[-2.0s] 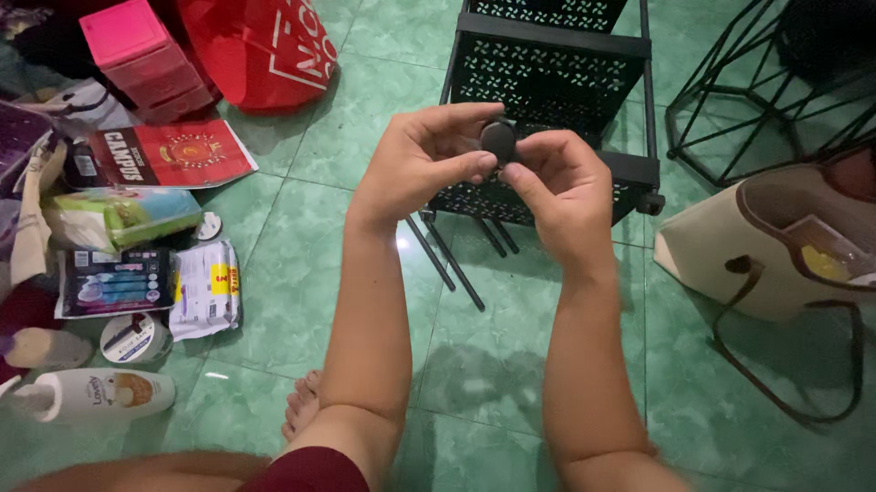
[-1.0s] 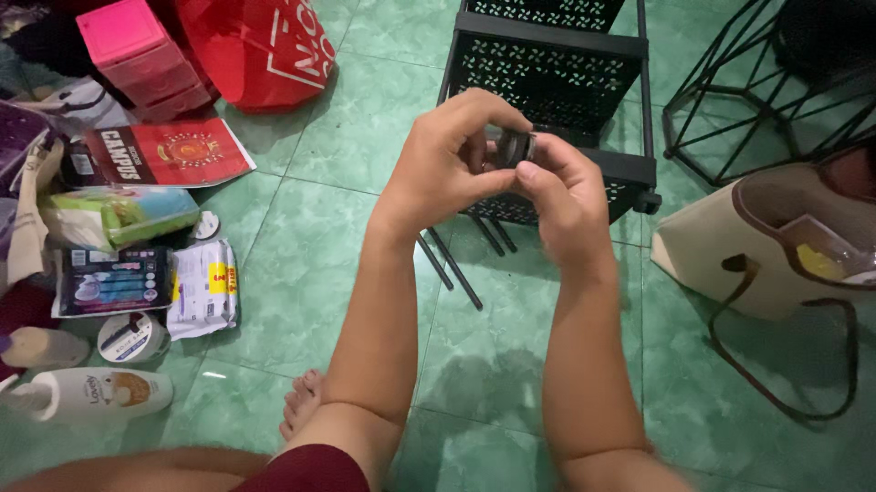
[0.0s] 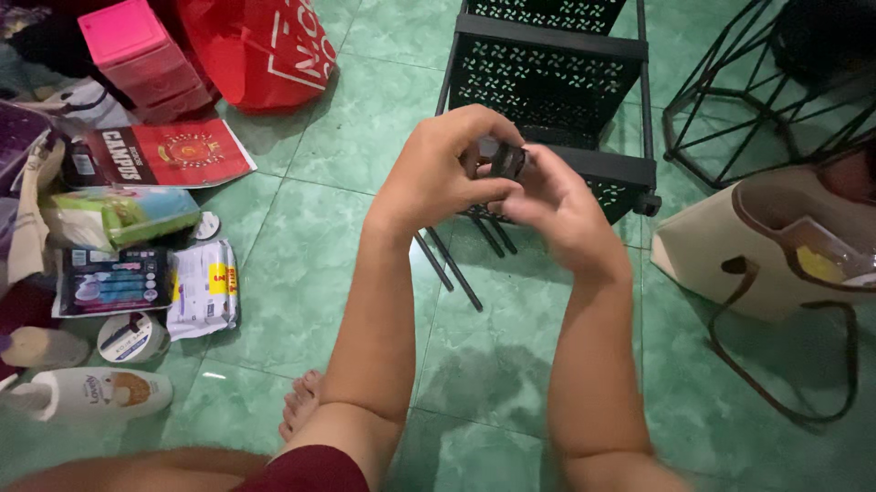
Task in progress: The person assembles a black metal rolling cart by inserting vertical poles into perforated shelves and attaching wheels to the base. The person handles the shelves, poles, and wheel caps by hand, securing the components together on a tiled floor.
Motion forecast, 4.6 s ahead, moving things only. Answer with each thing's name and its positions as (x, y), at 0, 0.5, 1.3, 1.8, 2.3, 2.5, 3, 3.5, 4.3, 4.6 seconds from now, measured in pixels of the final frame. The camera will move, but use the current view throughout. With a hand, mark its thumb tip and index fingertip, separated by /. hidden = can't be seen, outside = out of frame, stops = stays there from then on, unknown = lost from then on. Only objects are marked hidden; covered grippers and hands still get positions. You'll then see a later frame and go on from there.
black caster wheel: (505, 160) (515, 164) (477, 212) (492, 240) (490, 241) (489, 222) (486, 239) (490, 234) (489, 243) (490, 214)
left hand: (516, 191)/(509, 141) (519, 191)/(518, 143) (473, 198)/(460, 150) (456, 190)/(444, 158) (458, 192)/(446, 161) (459, 193)/(447, 162) (458, 192)/(444, 162) (456, 192)/(442, 162) (458, 191)/(447, 163) (458, 206)/(460, 162)
right hand: (517, 184)/(499, 153) (547, 165)/(513, 150) (496, 223)/(494, 220) (490, 247)/(495, 238) (489, 243)/(489, 234) (493, 222)/(494, 216) (485, 243)/(483, 234) (491, 237)/(490, 229) (496, 241)/(494, 234) (512, 214)/(502, 209)

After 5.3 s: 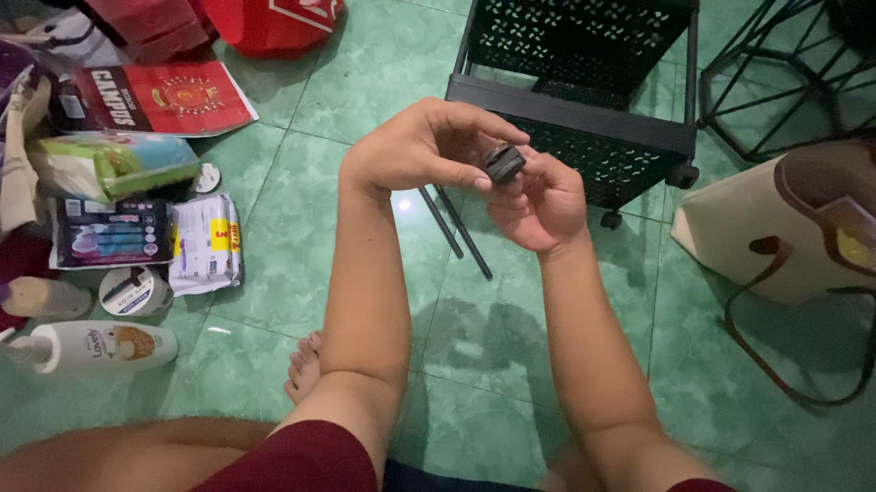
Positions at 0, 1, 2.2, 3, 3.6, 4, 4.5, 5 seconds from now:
black caster wheel: (504, 164) (544, 126) (500, 199) (507, 207) (482, 201) (505, 208) (506, 199) (512, 200)
left hand: (487, 188)/(522, 136) (527, 151)/(544, 97) (460, 116)/(466, 69) (475, 215)/(470, 217) (489, 216)/(491, 193) (457, 202)/(459, 184) (458, 202)/(458, 192) (458, 199)/(457, 191)
right hand: (530, 158)/(504, 146) (571, 123)/(563, 120) (501, 209)/(497, 194) (505, 210)/(504, 197) (501, 201)/(497, 198) (493, 209)/(503, 201) (499, 199)/(511, 179) (502, 198)/(517, 177)

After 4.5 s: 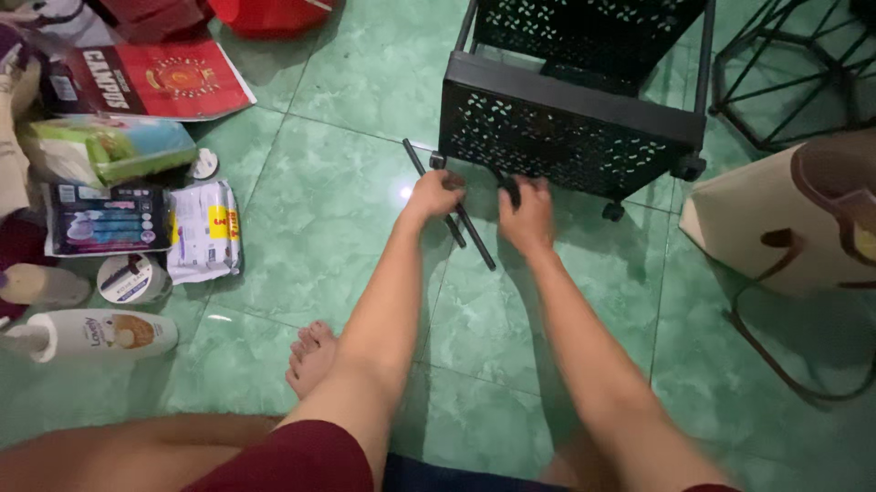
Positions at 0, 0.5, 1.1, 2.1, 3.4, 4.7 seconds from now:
black caster wheel: (511, 191) (516, 193) (520, 198) (510, 209) (528, 154) (573, 102)
left hand: (460, 193)/(460, 183) (461, 190)/(459, 181) (460, 191)/(459, 181) (473, 176)/(473, 176) (502, 179)/(524, 141) (565, 125)/(567, 93)
right hand: (503, 191)/(517, 171) (506, 190)/(522, 169) (514, 195)/(516, 190) (520, 203)/(522, 201) (547, 167)/(543, 154) (596, 116)/(597, 96)

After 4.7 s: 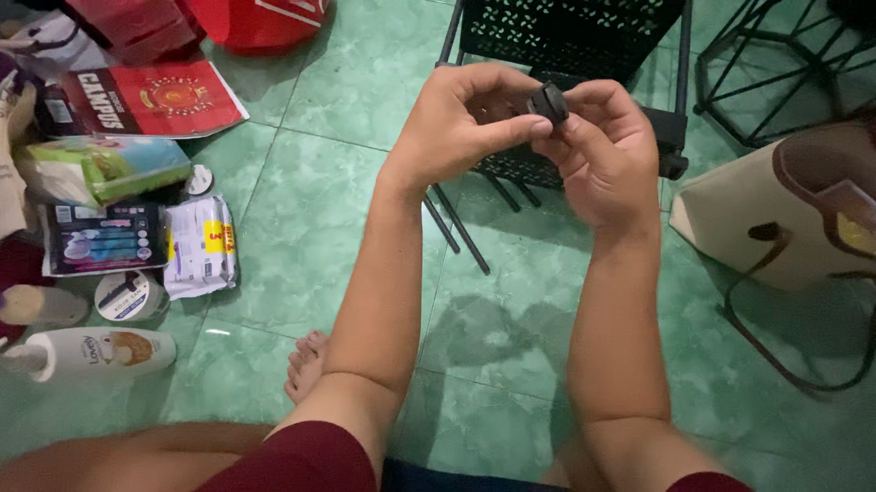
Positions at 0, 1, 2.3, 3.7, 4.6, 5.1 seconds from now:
black caster wheel: (547, 104) (551, 95) (560, 118) stops
left hand: (540, 127)/(541, 96) (535, 120)/(540, 75) (542, 104)/(549, 96) (546, 138)/(552, 94) stops
right hand: (572, 116)/(571, 98) (586, 101)/(570, 85) (567, 134)/(572, 87) (582, 131)/(574, 88) stops

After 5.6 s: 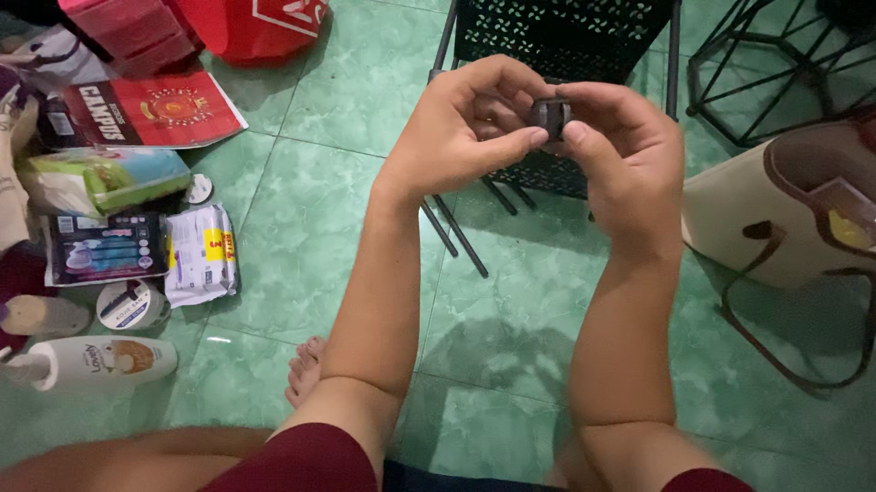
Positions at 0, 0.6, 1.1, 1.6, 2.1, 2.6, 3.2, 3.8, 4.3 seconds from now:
black caster wheel: (550, 118) (555, 105) (560, 122) (559, 120) (564, 126) (557, 105) (556, 97) (563, 104) (567, 103)
left hand: (538, 139)/(543, 96) (552, 131)/(554, 76) (557, 150)/(572, 95) (548, 143)/(571, 89) (558, 156)/(580, 98) (547, 136)/(560, 76) (550, 123)/(564, 63) (548, 115)/(561, 75) (559, 116)/(572, 76)
right hand: (574, 127)/(566, 90) (573, 111)/(575, 90) (575, 117)/(592, 75) (556, 131)/(575, 77) (581, 119)/(604, 66) (568, 131)/(581, 77) (571, 117)/(587, 85) (562, 125)/(582, 87) (568, 120)/(587, 81)

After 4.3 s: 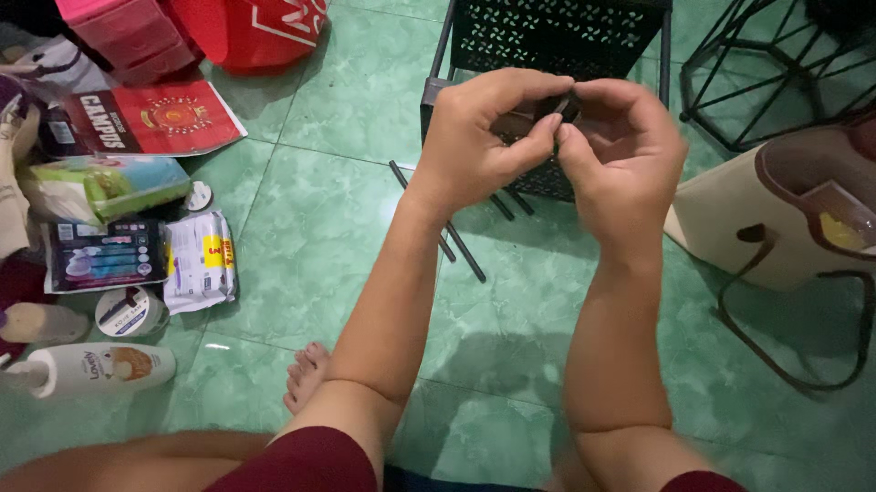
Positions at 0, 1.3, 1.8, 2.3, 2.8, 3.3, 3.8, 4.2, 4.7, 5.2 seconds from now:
black caster wheel: (561, 108) (542, 122) (513, 118) (467, 132) (436, 159) (435, 146) (416, 127) (410, 125) (404, 133) (407, 134)
left hand: (553, 121)/(565, 81) (540, 131)/(546, 98) (527, 122)/(511, 101) (463, 107)/(459, 102) (435, 132)/(426, 134) (452, 152)/(433, 134) (434, 130)/(409, 118) (427, 125)/(409, 124) (417, 128)/(403, 131) (415, 122)/(411, 133)
right hand: (562, 125)/(580, 87) (544, 145)/(563, 87) (518, 130)/(526, 94) (477, 143)/(479, 119) (439, 164)/(439, 154) (441, 157)/(435, 149) (516, 114)/(539, 77) (510, 133)/(526, 102) (501, 138)/(513, 113) (502, 139)/(512, 115)

